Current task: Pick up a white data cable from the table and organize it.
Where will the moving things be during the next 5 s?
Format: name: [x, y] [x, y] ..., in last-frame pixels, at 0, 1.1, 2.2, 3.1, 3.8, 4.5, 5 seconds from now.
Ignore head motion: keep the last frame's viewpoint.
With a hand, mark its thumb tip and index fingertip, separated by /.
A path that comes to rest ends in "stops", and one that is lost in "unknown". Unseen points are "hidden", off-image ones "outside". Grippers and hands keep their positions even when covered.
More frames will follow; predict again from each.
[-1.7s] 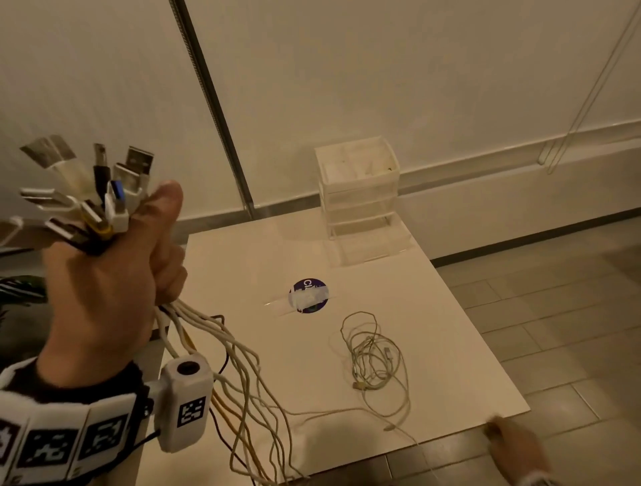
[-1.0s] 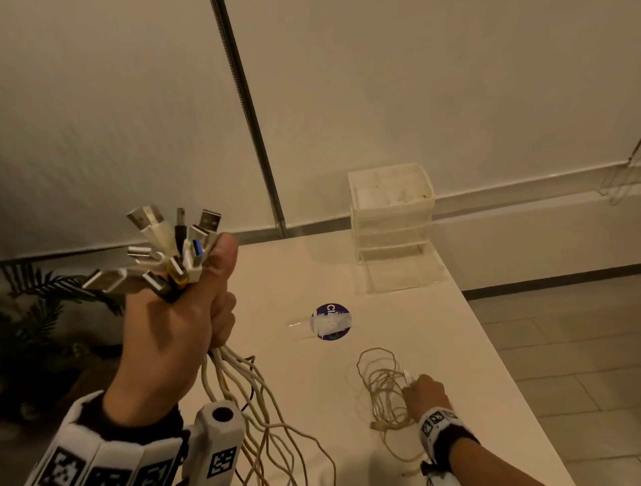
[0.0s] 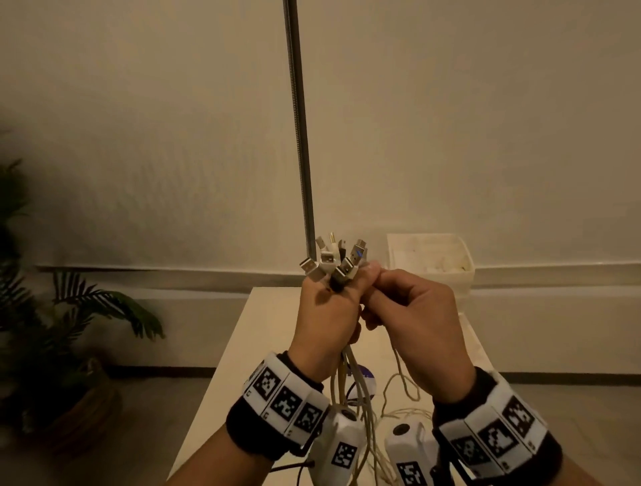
bundle of data cables: [348, 369] [320, 388] [313, 409] [293, 393] [257, 378] [254, 418] hidden
white data cable: [403, 376] [422, 409] [399, 397] [425, 397] [354, 340] [360, 406] hidden
left hand: [373, 262]/[375, 278] [383, 302]/[381, 327] [348, 313]/[360, 324] [323, 305]/[340, 325] [286, 275]/[282, 258] [275, 323]/[280, 334] unknown
right hand: [363, 289]/[353, 283] [377, 312]/[380, 339] [379, 302]/[377, 337] [402, 310]/[394, 341] [393, 351]/[393, 385] [415, 464]/outside unknown

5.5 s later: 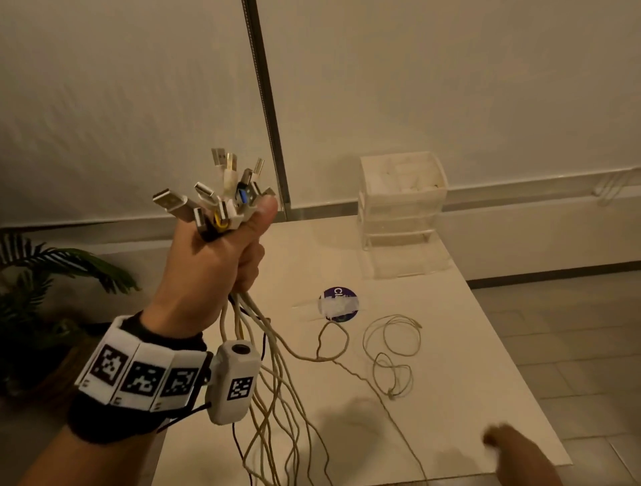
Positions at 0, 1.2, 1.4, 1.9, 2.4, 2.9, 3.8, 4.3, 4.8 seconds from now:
bundle of data cables: hidden [339, 303] [339, 298] [281, 262] [339, 314] [324, 309] [342, 308] [302, 300] [307, 287]
white data cable: [392, 353] [410, 307] [414, 310] [383, 261] [405, 283] [419, 297] [458, 290] [405, 233] [388, 233]

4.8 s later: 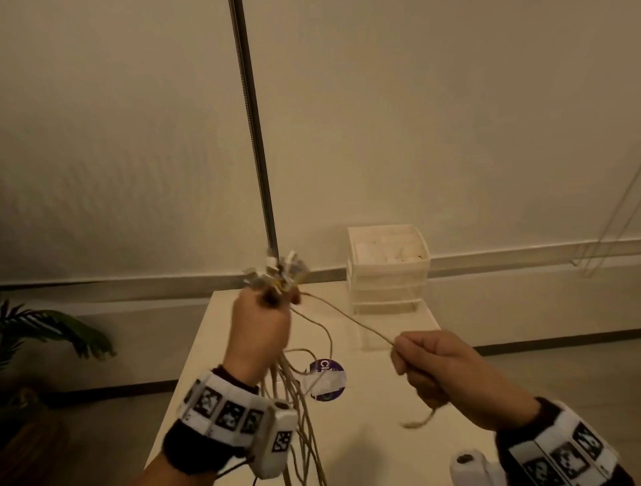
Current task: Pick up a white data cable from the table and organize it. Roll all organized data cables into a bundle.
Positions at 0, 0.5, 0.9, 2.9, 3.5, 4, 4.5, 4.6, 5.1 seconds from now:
bundle of data cables: [281, 376] hidden hidden outside [298, 340] [339, 406] [336, 365] [331, 348] [286, 293]

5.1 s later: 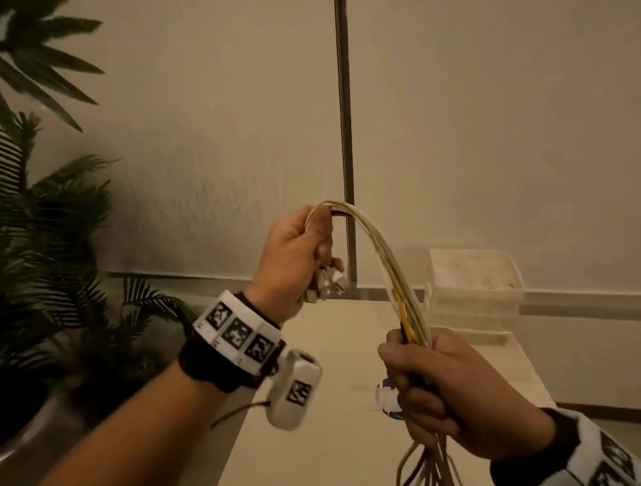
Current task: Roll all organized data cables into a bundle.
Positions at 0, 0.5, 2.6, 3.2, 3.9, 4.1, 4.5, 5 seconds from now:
bundle of data cables: [403, 296] [451, 301] [442, 290] [409, 358] [425, 359] [426, 360] [420, 377] [413, 394]
left hand: [328, 203]/[338, 223] [374, 242]/[392, 271] [427, 298]/[429, 306] [408, 362]/[421, 284] [425, 358]/[443, 264] [421, 343]/[441, 263] [421, 354]/[431, 279] [420, 361]/[422, 282]
right hand: [382, 350]/[408, 377] [435, 349]/[415, 307] [463, 261]/[439, 281] [390, 334]/[377, 324] [394, 325]/[393, 286] [394, 318]/[391, 290] [389, 325]/[387, 327] [391, 335]/[396, 318]

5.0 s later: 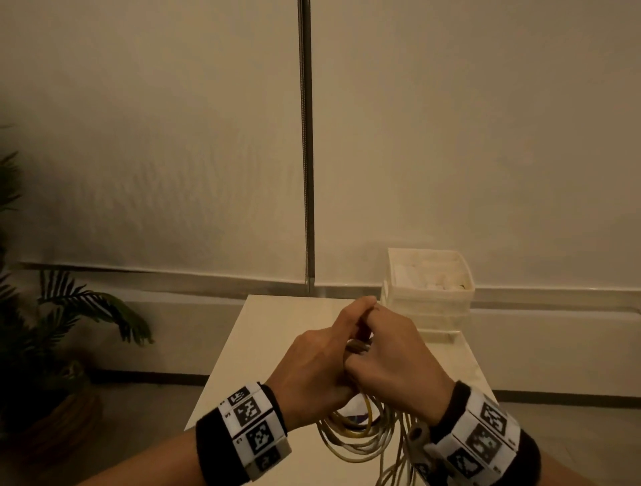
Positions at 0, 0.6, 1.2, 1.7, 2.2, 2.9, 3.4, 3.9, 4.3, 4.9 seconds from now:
bundle of data cables: [361, 421] [367, 425] [360, 404] [370, 308] [368, 303] [375, 269] [375, 276] [367, 291] [361, 297] [365, 302]
left hand: [371, 379]/[375, 293] [366, 379]/[363, 314] [360, 357]/[373, 327] [360, 279]/[362, 258] [365, 311]/[342, 226] [363, 219]/[348, 227] [347, 235]/[343, 240] [341, 258]/[340, 265] [342, 260]/[340, 267] [351, 276]/[331, 262]
right hand: [340, 350]/[346, 331] [357, 312]/[367, 323] [343, 318]/[359, 290] [370, 317]/[372, 311] [384, 281]/[387, 282] [386, 277]/[384, 278] [389, 285]/[389, 268] [364, 283]/[361, 288] [362, 307]/[353, 296] [358, 315]/[366, 305]

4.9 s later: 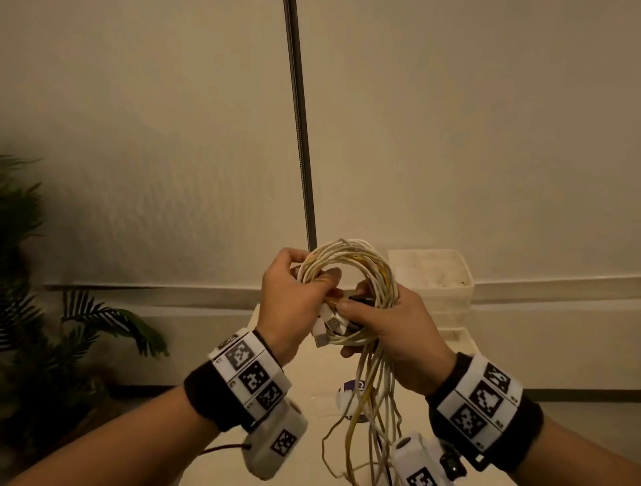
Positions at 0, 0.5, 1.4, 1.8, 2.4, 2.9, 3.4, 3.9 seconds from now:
bundle of data cables: [351, 295] [346, 307] [361, 275] [366, 258] [375, 255] [356, 295] [361, 321] [359, 317]
left hand: [337, 272]/[320, 262] [364, 291]/[349, 284] [342, 247]/[345, 239] [340, 226]/[338, 228] [355, 231]/[356, 231] [397, 305]/[377, 227] [370, 310]/[386, 238] [366, 303]/[369, 272]
right hand: [343, 306]/[351, 297] [345, 315]/[338, 293] [393, 283]/[379, 258] [403, 277]/[380, 264] [373, 260]/[376, 243] [350, 287]/[355, 272] [356, 307]/[349, 281] [362, 306]/[365, 256]

